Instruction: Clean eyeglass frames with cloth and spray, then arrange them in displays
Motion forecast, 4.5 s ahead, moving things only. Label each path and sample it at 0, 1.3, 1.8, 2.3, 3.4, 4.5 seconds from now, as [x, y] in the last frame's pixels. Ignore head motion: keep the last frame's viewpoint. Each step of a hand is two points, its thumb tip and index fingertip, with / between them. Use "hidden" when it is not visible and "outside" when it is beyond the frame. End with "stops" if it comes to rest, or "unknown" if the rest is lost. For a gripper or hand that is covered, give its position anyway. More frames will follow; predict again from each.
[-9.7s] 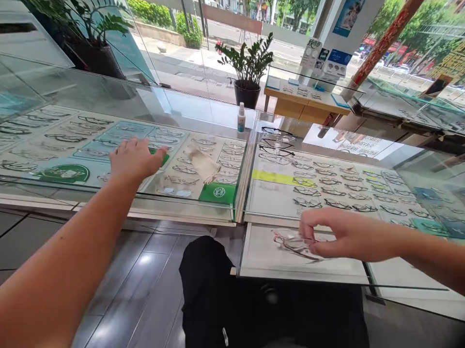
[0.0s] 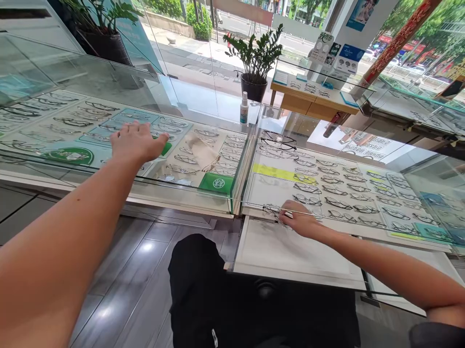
dark-rimmed eyeglasses: [277, 212] [268, 164] stops
bunch of black eyeglass frames: [278, 144] [278, 144] [278, 144] [278, 144] [276, 141] [283, 246]
right hand: [281, 217]/[282, 219] [267, 169]/[266, 169] unknown

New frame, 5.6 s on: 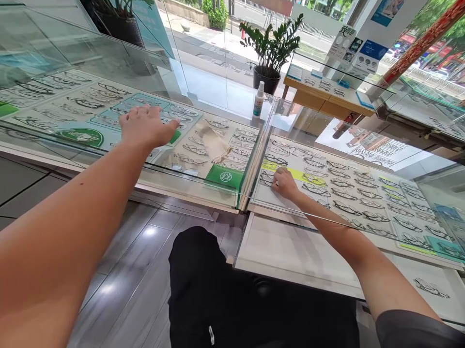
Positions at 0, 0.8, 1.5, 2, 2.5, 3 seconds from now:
right hand: [275, 184]/[274, 184] [275, 185]/[275, 188] [265, 222]/[262, 216] [293, 153]/[291, 158] [298, 187]/[290, 183] [281, 228]/[277, 224]

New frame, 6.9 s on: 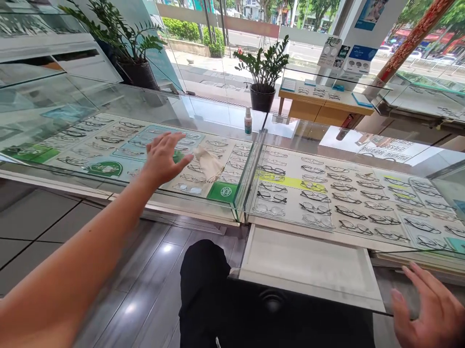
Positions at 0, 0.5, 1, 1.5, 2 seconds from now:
beige cleaning cloth: [209, 163] [195, 151] [171, 146] [177, 145] [179, 145]
left hand: [192, 153]/[185, 135] [190, 152]/[185, 152] [168, 152]/[165, 144] [175, 150]/[172, 144] [183, 153]/[180, 152]

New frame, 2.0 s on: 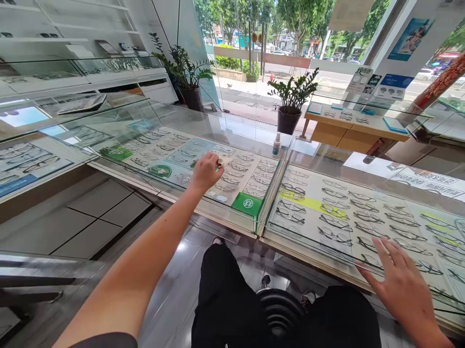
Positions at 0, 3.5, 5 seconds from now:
beige cleaning cloth: [222, 160] [141, 143] [140, 143]
left hand: [222, 166]/[220, 165] [141, 147]/[142, 145] [143, 148]/[141, 144]
right hand: [360, 264]/[377, 237] [241, 323]/[232, 339] unknown

